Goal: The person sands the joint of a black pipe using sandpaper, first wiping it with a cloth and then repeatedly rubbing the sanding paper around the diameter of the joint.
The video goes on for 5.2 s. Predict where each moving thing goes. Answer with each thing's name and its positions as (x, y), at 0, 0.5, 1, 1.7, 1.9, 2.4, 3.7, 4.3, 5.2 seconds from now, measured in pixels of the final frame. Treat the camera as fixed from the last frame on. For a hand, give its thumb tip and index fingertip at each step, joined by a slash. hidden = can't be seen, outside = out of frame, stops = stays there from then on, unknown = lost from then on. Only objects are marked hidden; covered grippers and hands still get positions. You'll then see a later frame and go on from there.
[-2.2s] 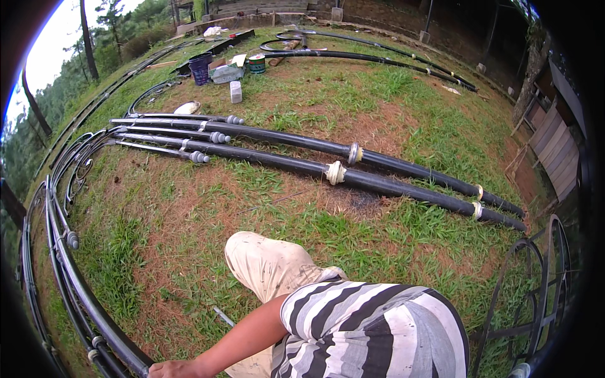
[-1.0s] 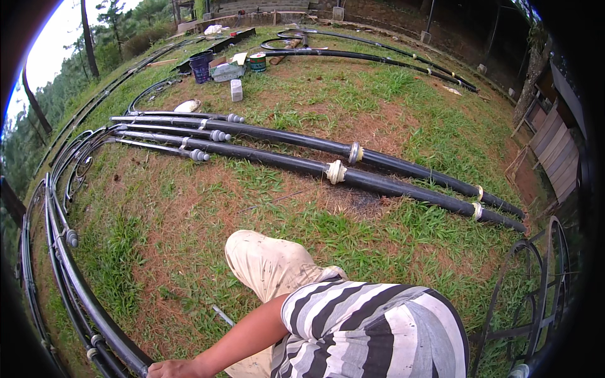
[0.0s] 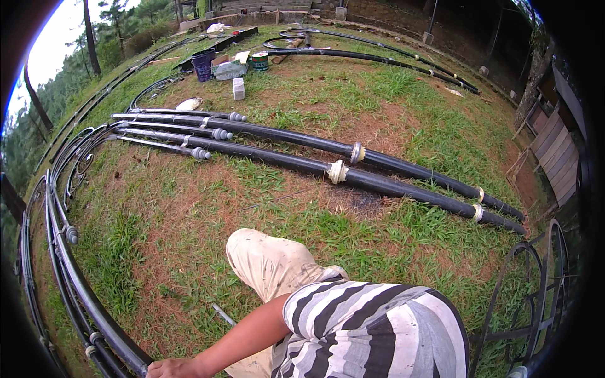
right hand: outside outside outside outside outside outside (193, 372)/(161, 364) outside outside

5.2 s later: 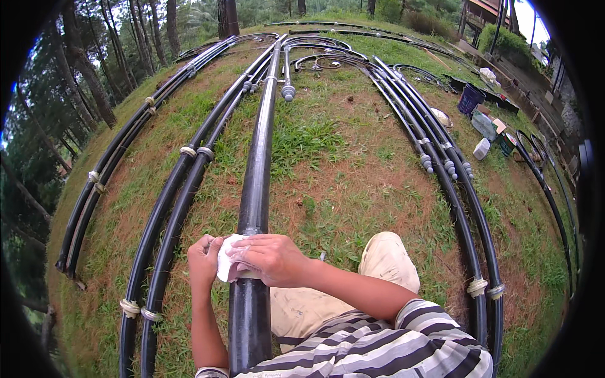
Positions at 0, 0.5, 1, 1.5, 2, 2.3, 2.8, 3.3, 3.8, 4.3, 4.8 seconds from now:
white-backed sandpaper sheet: (230, 257) (226, 252) (233, 251) (243, 257) (246, 256) (225, 253) (225, 255) (254, 255) (269, 252) (254, 250) (235, 251)
left hand: (220, 237)/(222, 248) (217, 240)/(215, 251) (215, 244)/(216, 254) (223, 244)/(221, 259) (216, 235)/(211, 254) (209, 247)/(204, 262) (207, 245)/(206, 258) (231, 234)/(228, 249) (242, 228)/(235, 244) (226, 233)/(221, 245) (218, 238)/(215, 250)
right hand: (244, 271)/(236, 257) (242, 271)/(235, 262) (244, 271)/(234, 260) (263, 275)/(251, 267) (276, 276)/(263, 265) (239, 273)/(225, 260) (243, 276)/(232, 265) (291, 273)/(278, 264) (305, 272)/(292, 263) (288, 265)/(276, 255) (271, 262)/(253, 252)

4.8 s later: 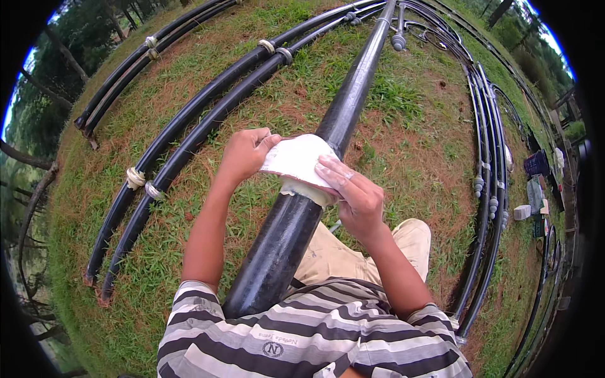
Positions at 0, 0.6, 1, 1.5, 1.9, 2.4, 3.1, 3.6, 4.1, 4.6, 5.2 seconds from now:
white-backed sandpaper sheet: (301, 160) (336, 185) (332, 180) (311, 122) (315, 159) (328, 180) (321, 171) (323, 174) (317, 163) (312, 157) (341, 182)
left hand: (286, 138)/(274, 149) (320, 140)/(302, 151) (315, 142)/(298, 152) (286, 87)/(281, 107) (307, 122)/(298, 136) (241, 103)/(255, 115) (245, 261)/(226, 250) (247, 256)/(223, 249) (311, 272)/(276, 225) (313, 268)/(274, 223) (311, 269)/(275, 220)
right hand: (334, 191)/(326, 171) (358, 220)/(354, 206) (358, 217)/(352, 208) (356, 171)/(359, 138) (329, 182)/(319, 139) (331, 202)/(322, 180) (318, 200)/(305, 184) (329, 196)/(322, 176) (315, 187)/(301, 167) (302, 175)/(290, 164) (347, 201)/(338, 180)

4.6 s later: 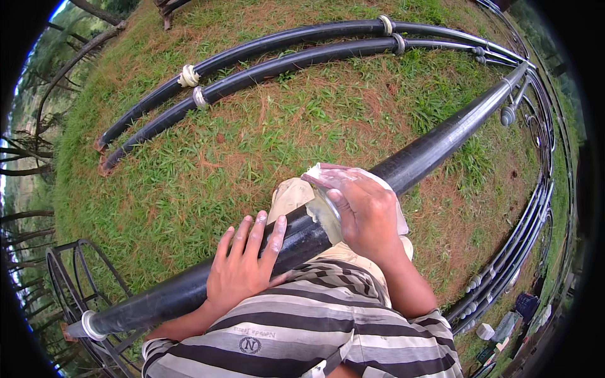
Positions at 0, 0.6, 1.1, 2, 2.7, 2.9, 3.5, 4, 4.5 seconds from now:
white-backed sandpaper sheet: (357, 187) (364, 231) (348, 181) (364, 186) (346, 175) (374, 216) (346, 191) (360, 230) (368, 197)
right hand: (337, 197)/(334, 179) (357, 251)/(363, 228) (338, 205)/(338, 179) (364, 213)/(362, 192) (357, 202)/(341, 173) (380, 239)/(369, 214) (326, 222)/(323, 191) (354, 263)/(348, 234) (346, 220)/(337, 193)

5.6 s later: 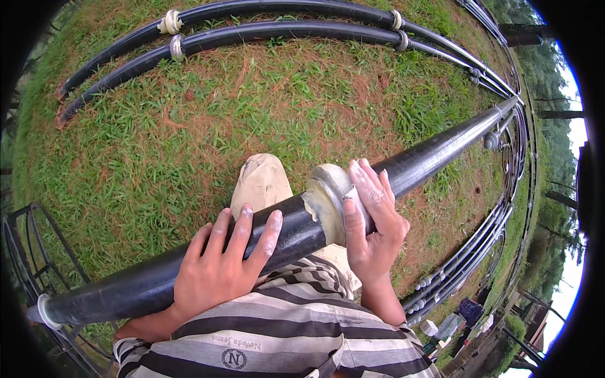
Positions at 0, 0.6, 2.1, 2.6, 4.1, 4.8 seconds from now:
white-backed sandpaper sheet: (359, 200) (380, 189) (384, 167) (391, 190) (388, 166) (388, 192)
right hand: (347, 202)/(355, 172) (342, 215)/(347, 192) (320, 193)/(319, 196) (333, 198)/(324, 193) (330, 190)/(327, 187) (343, 224)/(338, 214)

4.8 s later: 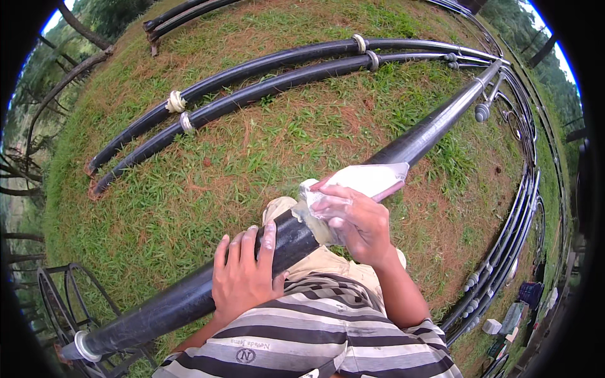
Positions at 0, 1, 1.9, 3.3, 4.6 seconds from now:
white-backed sandpaper sheet: (359, 184) (360, 190) (350, 171) (338, 174) (309, 164)
left hand: (282, 276)/(271, 223) (287, 275)/(281, 222) (281, 261)/(279, 223) (285, 270)/(281, 224) (279, 252)/(284, 223)
right hand: (328, 220)/(324, 214) (344, 204)/(335, 207) (325, 177)/(320, 183) (324, 177)/(322, 178) (319, 182)/(306, 188)

